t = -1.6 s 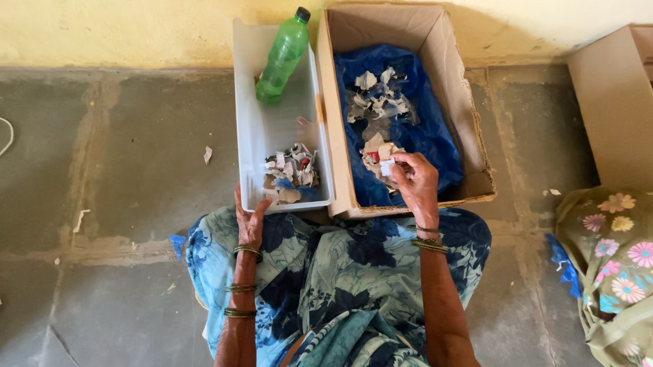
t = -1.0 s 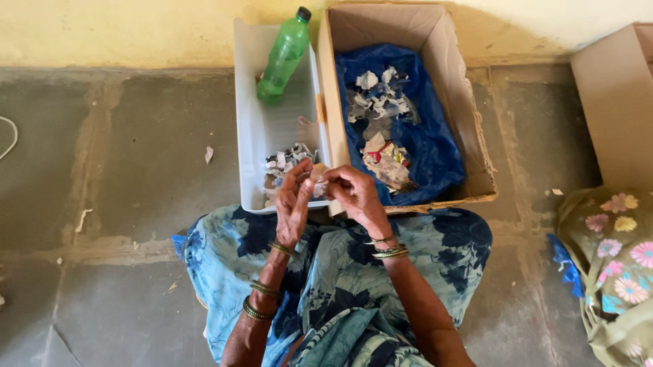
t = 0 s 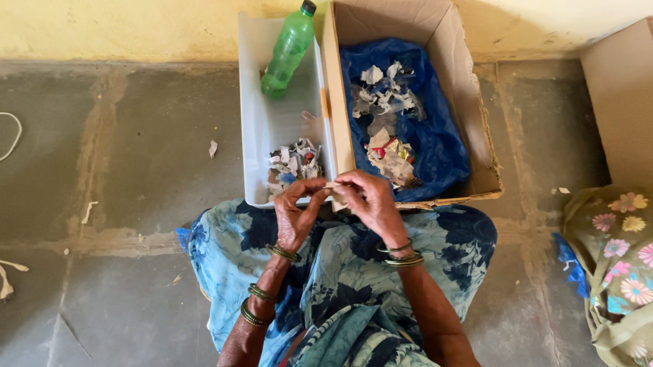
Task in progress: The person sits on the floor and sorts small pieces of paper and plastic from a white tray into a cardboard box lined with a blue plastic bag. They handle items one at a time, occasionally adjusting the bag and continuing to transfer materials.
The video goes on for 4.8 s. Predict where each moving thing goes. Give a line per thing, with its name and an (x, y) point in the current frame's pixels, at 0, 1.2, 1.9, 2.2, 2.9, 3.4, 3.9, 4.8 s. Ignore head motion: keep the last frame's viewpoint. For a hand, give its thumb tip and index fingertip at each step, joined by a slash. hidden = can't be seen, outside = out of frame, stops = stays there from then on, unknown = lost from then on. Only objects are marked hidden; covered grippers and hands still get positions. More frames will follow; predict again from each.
black and white wrapper scrap: (280, 156) (283, 160) (306, 88) (383, 66) hidden hidden hidden hidden
thin white strip: hidden hidden hidden hidden hidden (269, 136) (347, 120) hidden
red foil wrapper scrap: (309, 157) (309, 157) (309, 157) (309, 157) (286, 149) (267, 143) (265, 123) (265, 123)
left hand: (324, 190)/(321, 180) (262, 194)/(243, 167) stops
right hand: (340, 187)/(337, 179) (293, 152)/(293, 150) (317, 88)/(310, 85) (393, 66)/(391, 54) (285, 148)/(278, 143) (277, 128)/(276, 132) (367, 120)/(363, 117) (296, 91)/(297, 85)

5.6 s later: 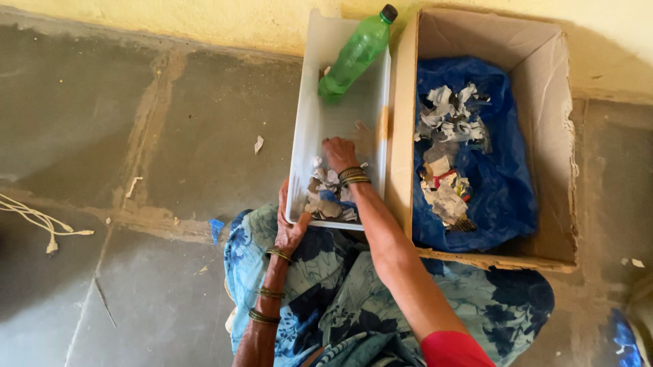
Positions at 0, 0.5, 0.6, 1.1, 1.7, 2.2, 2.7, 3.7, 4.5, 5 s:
red foil wrapper scrap: (384, 110) (429, 92) (454, 97) (469, 120) stops
crumpled white wrapper: hidden hidden hidden hidden (323, 162) (394, 184) (456, 207) (492, 111) hidden hidden
blue plastic scrap: (328, 196) (328, 196) (328, 196) (328, 196) (328, 196) (328, 196) (328, 196) (328, 196) (328, 196) (339, 180)
right hand: (327, 146)/(326, 147) (430, 78)/(434, 83) (456, 92)/(459, 91) (345, 134)/(347, 134) (328, 157)/(327, 157) (392, 171)/(388, 166) (448, 199)/(450, 190) (478, 114)/(488, 102) (405, 144)/(406, 143) (331, 181)/(332, 180)

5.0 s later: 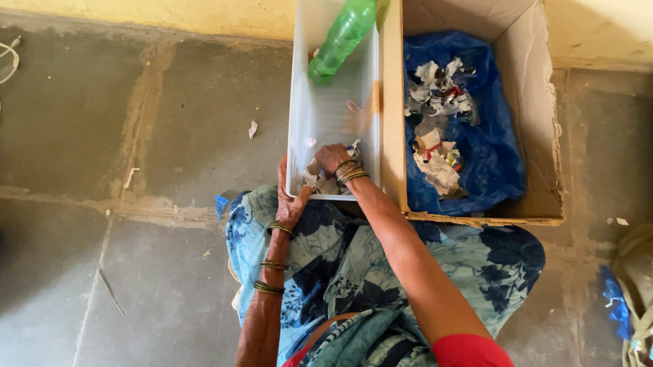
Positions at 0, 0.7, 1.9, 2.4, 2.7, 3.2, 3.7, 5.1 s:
blue plastic scrap: (337, 158) (353, 124) hidden hidden hidden hidden hidden hidden
handful of paper and card scraps: (328, 181) (328, 181) (324, 175) (330, 180) (326, 150) (362, 154) (345, 159) (351, 167)
red and white card piece: hidden hidden hidden hidden hidden (358, 148) (335, 152) (427, 144)
left hand: (308, 188)/(291, 152) (310, 191)/(293, 154) (310, 189)/(294, 154) (314, 186)/(293, 153) (300, 182)/(278, 153) (345, 184)/(318, 153) (346, 158)/(351, 158) (356, 161)/(359, 167)
right hand: (325, 162)/(326, 161) (379, 104)/(380, 100) (315, 154)/(335, 138) (340, 177)/(331, 172) (336, 146)/(329, 137) (366, 158)/(367, 146) (353, 169)/(354, 160) (450, 151)/(453, 151)

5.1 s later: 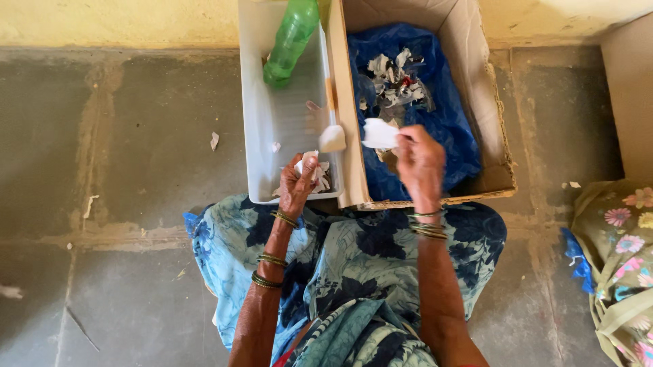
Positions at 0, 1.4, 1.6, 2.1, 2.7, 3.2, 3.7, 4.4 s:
red and white card piece: (381, 134) (393, 162) stops
white and yellow card scrap: (332, 139) (310, 146) (310, 146) (310, 146) (310, 146) (310, 146) hidden hidden
left hand: (313, 157)/(318, 163) (292, 152)/(317, 162) (293, 152)/(320, 163) (269, 152)/(314, 154) (287, 143)/(295, 131) (315, 125)/(307, 110) (323, 148)/(322, 133) (311, 187)/(316, 185)
right hand: (398, 136)/(400, 136) (406, 66)/(404, 57) (337, 131)/(328, 117) (377, 131)/(375, 130) (368, 156)/(370, 151) (381, 168)/(381, 163) stops

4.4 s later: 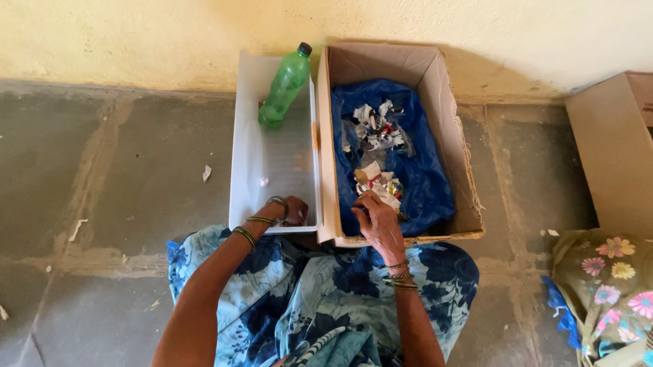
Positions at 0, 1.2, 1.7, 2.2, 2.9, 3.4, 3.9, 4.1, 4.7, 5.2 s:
bunch of torn paper scraps: (296, 215) (275, 190) (277, 189) (283, 193) (284, 197) (284, 199) (285, 197) (284, 197) (286, 198) (280, 201)
torn white card piece: hidden (294, 189) (332, 180) (387, 187) hidden hidden hidden hidden hidden hidden
torn white card piece: hidden hidden hidden hidden (302, 183) (363, 177) hidden hidden hidden hidden
left hand: (297, 223)/(302, 221) (277, 183)/(279, 177) (278, 182)/(282, 178) (281, 182)/(286, 180) (291, 193)/(294, 185) (285, 187)/(294, 183) (282, 183)/(291, 180) stops
right hand: (354, 210)/(357, 206) (302, 187)/(303, 182) (339, 180)/(341, 176) (392, 190)/(396, 187) (307, 186)/(311, 174) (370, 182)/(372, 180) (312, 200)/(318, 190) (308, 198)/(311, 198) (370, 194)/(375, 189) (310, 181)/(312, 182)

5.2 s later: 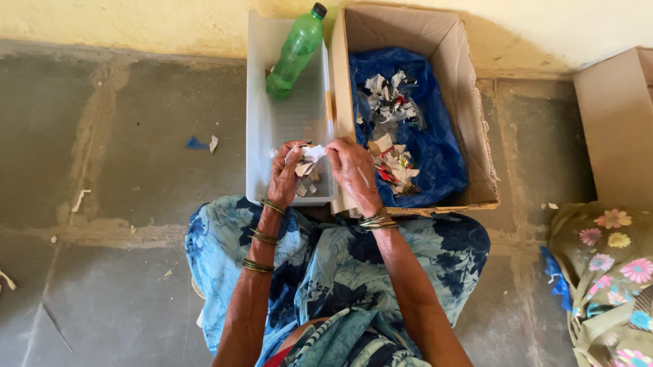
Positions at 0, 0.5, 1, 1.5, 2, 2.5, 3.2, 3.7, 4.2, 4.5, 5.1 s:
torn white card piece: (314, 153) (393, 159) hidden hidden hidden hidden hidden hidden hidden hidden hidden
torn white card piece: hidden hidden (309, 153) (390, 153) hidden hidden hidden hidden hidden hidden hidden
long pale card scrap: hidden hidden hidden (313, 165) (308, 165) (397, 161) hidden hidden hidden hidden hidden
brown and white cardboard scrap: hidden hidden hidden hidden hidden hidden hidden (315, 153) (401, 185) hidden hidden
small white paper scrap: hidden hidden hidden hidden hidden hidden hidden hidden (308, 152) (308, 154) (399, 152)
left hand: (296, 147)/(306, 146) (294, 146)/(306, 144) (296, 147)/(307, 146) (295, 147)/(307, 145) (296, 146)/(308, 145) (299, 148)/(309, 147) (301, 153)/(309, 149) (313, 159)/(312, 149) (309, 154)/(311, 151) (310, 156)/(315, 151) (300, 147)/(313, 147)
right hand: (327, 147)/(329, 148) (405, 158)/(410, 156) (320, 152)/(316, 146) (401, 153)/(405, 150) (321, 170)/(321, 154) (409, 165)/(410, 158) (328, 156)/(330, 148) (329, 151)/(330, 146) (411, 161)/(414, 152) (328, 156)/(330, 143) (405, 151)/(413, 149)

